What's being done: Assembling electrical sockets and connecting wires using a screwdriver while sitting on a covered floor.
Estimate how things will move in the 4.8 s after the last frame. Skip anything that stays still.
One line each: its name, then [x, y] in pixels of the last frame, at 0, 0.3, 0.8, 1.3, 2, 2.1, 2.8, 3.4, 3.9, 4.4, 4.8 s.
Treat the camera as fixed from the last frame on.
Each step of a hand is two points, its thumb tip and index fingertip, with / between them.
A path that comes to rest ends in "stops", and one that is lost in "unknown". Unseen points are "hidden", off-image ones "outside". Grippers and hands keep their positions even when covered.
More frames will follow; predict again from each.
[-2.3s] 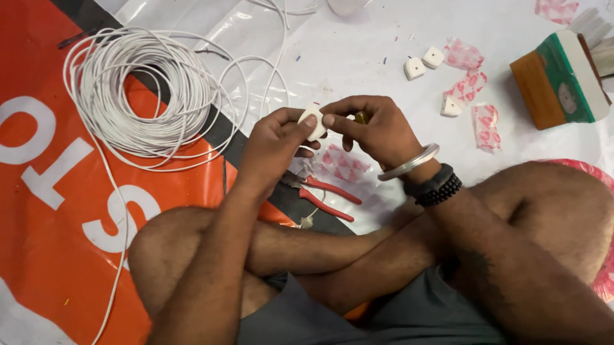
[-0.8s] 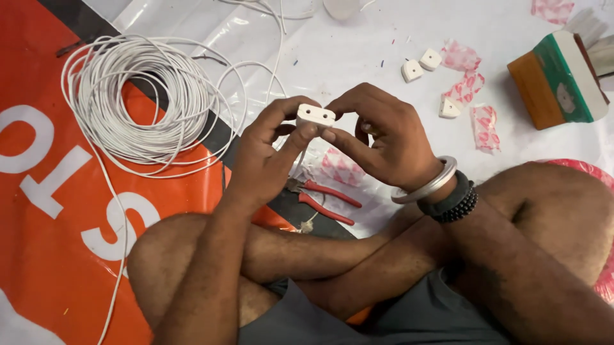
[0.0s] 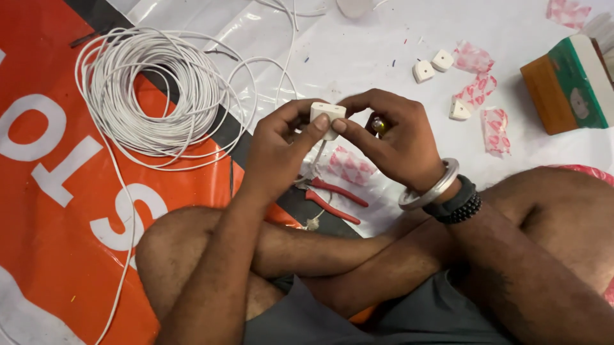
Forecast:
white socket base with attached cable: [327, 114] [331, 120] [328, 115] [324, 110] [321, 111] [319, 111] [318, 114] [319, 109] [316, 120] [319, 117] [320, 115]
white plastic socket cover: [326, 121] [332, 117] [335, 111] [335, 105] [351, 109] [348, 115] [343, 128] [343, 138] stops
yellow-handled screwdriver: [377, 125] [378, 118] [374, 116] [376, 115] [375, 111] [375, 110] [370, 107] [365, 105] [365, 109] [366, 114] [365, 115]
left hand: [326, 121]/[328, 108] [318, 107]/[335, 110] [318, 101]/[339, 95] [313, 103]/[334, 100] [301, 106]/[323, 100] [299, 106]/[321, 101] [298, 107]/[321, 103] [297, 102]/[318, 98] [305, 102]/[319, 98] [312, 116]/[318, 96] [313, 117]/[321, 91]
right hand: [337, 125]/[342, 108] [339, 119]/[341, 100] [331, 131]/[339, 95] [331, 124]/[341, 90] [344, 120]/[360, 103] [340, 127]/[354, 110] [330, 137]/[349, 123] [336, 101]/[337, 99] [333, 108]/[327, 99] [332, 114]/[329, 104] [330, 117]/[330, 106]

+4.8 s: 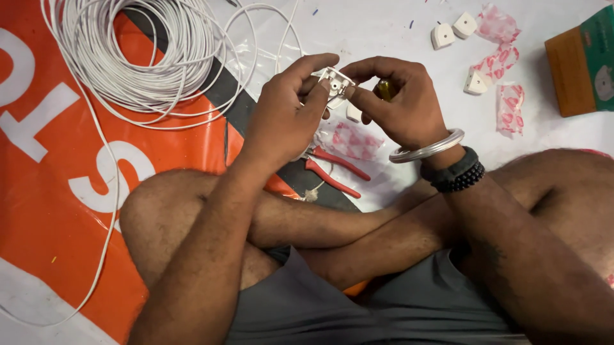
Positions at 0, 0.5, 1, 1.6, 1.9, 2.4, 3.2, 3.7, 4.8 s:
left hand: [326, 88]/[336, 58] [330, 93]/[340, 57] [338, 96]/[343, 63] [337, 101]/[342, 66] [337, 98]/[341, 65] [335, 97]/[342, 63] [332, 90]/[342, 59] [331, 76]/[340, 61] [346, 77]/[341, 55]

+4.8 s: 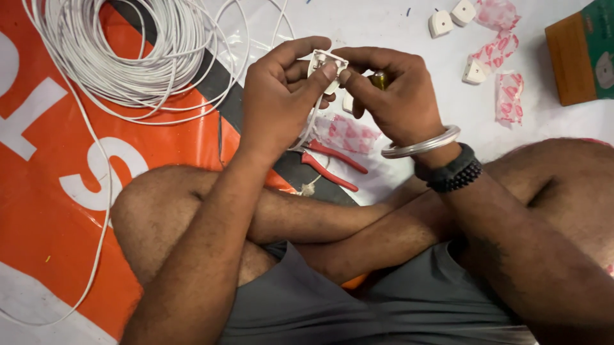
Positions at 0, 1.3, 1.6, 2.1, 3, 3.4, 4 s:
white socket base with attached cable: [327, 70] [319, 77] [327, 77] [330, 79] [331, 83] [321, 84] [309, 84]
yellow-handled screwdriver: [379, 80] [376, 74] [378, 77] [377, 76] [377, 78] [378, 66] hidden
left hand: [334, 67]/[329, 44] [315, 61]/[325, 47] [313, 68]/[328, 49] [317, 73]/[332, 51] [315, 76]/[328, 63] [305, 77]/[321, 70] [292, 81]/[302, 64]
right hand: [342, 75]/[336, 55] [339, 71]/[332, 61] [334, 76]/[331, 63] [331, 74]/[333, 67] [333, 77]/[335, 73] [346, 65]/[348, 64] [337, 117]/[343, 94]

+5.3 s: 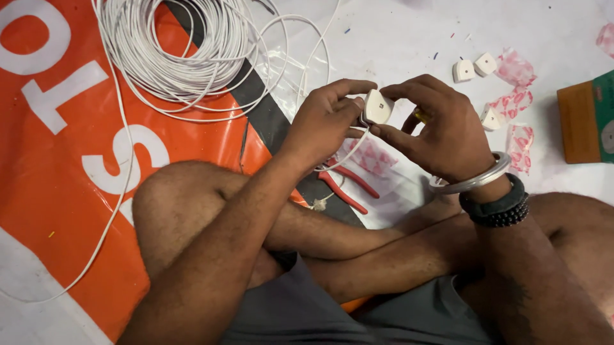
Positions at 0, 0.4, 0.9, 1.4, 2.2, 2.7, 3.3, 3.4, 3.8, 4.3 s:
white socket base with attached cable: [367, 111] [373, 107] [379, 115] [397, 110] [399, 107] [397, 104] [400, 121] [399, 121] [387, 112] [361, 98]
white plastic socket cover: [378, 107] [381, 105] [390, 114] [413, 108] [416, 104] [415, 102] [417, 118] [417, 118] [406, 110] [377, 96]
yellow-handled screwdriver: [420, 115] [419, 115] [435, 117] [452, 111] [452, 108] [449, 107] [455, 130] [454, 129] hidden hidden
left hand: [362, 100]/[375, 87] [374, 95]/[376, 87] [375, 106]/[386, 93] [391, 111]/[391, 96] [384, 119]/[394, 90] [390, 103]/[394, 100] [399, 131]/[399, 104] [400, 130]/[399, 104] [383, 107]/[385, 112] [348, 83]/[357, 102]
right hand: [375, 131]/[385, 94] [372, 130]/[386, 92] [399, 107]/[391, 115] [418, 102]/[409, 107] [420, 97]/[411, 100] [415, 96]/[408, 99] [409, 130]/[409, 108] [410, 131]/[410, 107] [425, 91]/[404, 91] [371, 124]/[372, 116]

